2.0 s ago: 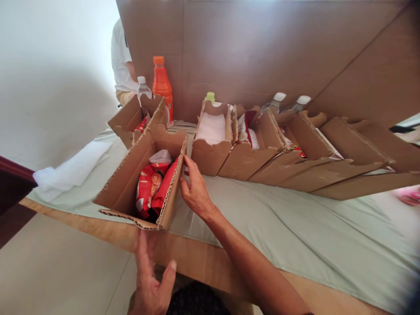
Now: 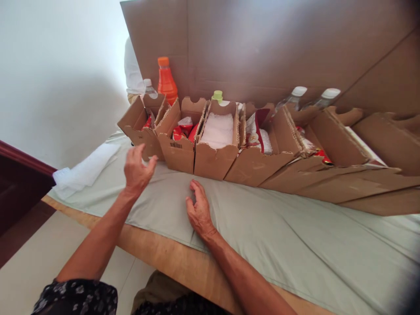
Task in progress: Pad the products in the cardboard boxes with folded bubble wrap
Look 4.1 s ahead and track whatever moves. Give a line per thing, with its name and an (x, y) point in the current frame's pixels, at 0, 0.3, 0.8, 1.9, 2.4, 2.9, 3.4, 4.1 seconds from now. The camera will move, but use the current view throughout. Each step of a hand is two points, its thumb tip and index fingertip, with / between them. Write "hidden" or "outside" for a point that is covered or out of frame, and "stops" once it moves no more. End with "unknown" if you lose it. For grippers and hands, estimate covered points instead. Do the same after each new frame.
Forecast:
cardboard box with white label and snack packs: (143, 124) (146, 126) (128, 174) (226, 196) stops
bubble wrap sheet: (89, 168) (89, 168) (89, 168) (89, 168) (91, 161) (89, 163) (119, 226) outside
left hand: (155, 155)/(147, 144) (134, 135)/(138, 134) (161, 212)/(169, 203) (150, 185)/(150, 173) (92, 174)/(94, 173) (90, 175)/(93, 173) (80, 231)/(80, 233) (162, 281)/(160, 282)
right hand: (188, 197)/(187, 180) (186, 197)/(182, 185) (195, 188)/(192, 181) (274, 228)/(262, 217) (249, 235)/(249, 224) (249, 238)/(247, 226) (237, 260)/(236, 242) outside/(226, 286)

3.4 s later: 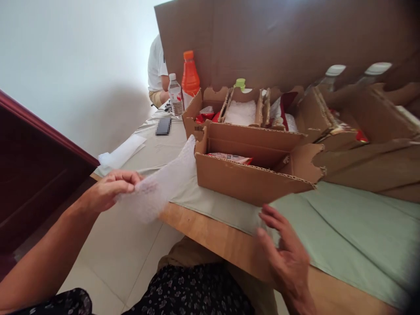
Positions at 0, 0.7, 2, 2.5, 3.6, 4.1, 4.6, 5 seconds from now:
bubble wrap sheet: (161, 186) (231, 259) (264, 238) (258, 237) (268, 250) (263, 247) (270, 256) (278, 265)
left hand: (135, 186)/(132, 189) (193, 233)/(190, 235) (229, 233)/(237, 226) (218, 214)/(219, 215) (250, 247)/(262, 243) (250, 247)/(257, 243) outside/(298, 305) (271, 297)/(285, 300)
right hand: (259, 228)/(258, 215) (312, 275)/(247, 248) (309, 260)/(304, 248) (297, 240)/(295, 241) (285, 242)/(281, 221) (277, 236)/(275, 223) (311, 282)/(307, 274) (303, 303)/(302, 275)

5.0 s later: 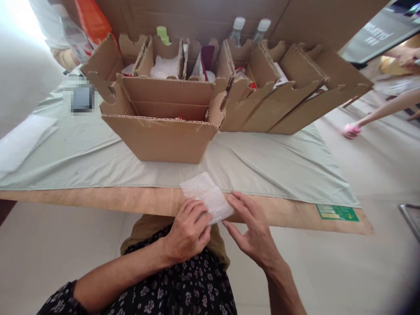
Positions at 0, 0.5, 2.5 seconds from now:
left hand: (207, 222)/(214, 219) (196, 212)/(202, 209) (139, 136)/(138, 110)
right hand: (226, 215)/(224, 198) (220, 208)/(215, 199) unknown

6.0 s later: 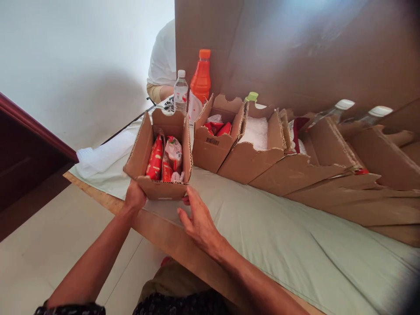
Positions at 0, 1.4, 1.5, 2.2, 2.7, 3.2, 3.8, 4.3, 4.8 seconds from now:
cardboard box with white label and snack packs: (163, 157) (182, 126) stops
black smartphone: hidden hidden hidden (151, 157) (153, 157) (148, 161) (153, 141) (154, 136) (154, 136)
right hand: (181, 209)/(182, 183) (189, 186)/(185, 175) (189, 186)/(185, 175) (188, 185)/(184, 175) (187, 186)/(183, 176) (188, 185)/(184, 176) (188, 185)/(184, 176) (188, 186)/(184, 175) (191, 180)/(184, 173)

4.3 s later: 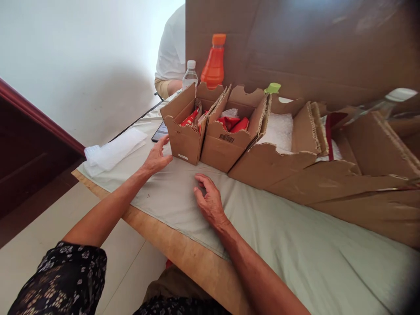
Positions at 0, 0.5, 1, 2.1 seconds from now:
cardboard box with barcode and red snack packs: (233, 128) (233, 128) (232, 129) (225, 132)
left hand: (171, 154)/(170, 134) (186, 151)/(180, 141) (184, 151)/(179, 142) (179, 161)/(173, 146)
right hand: (196, 189)/(192, 178) (200, 184)/(192, 176) (223, 136)/(220, 140) (285, 272)/(274, 260)

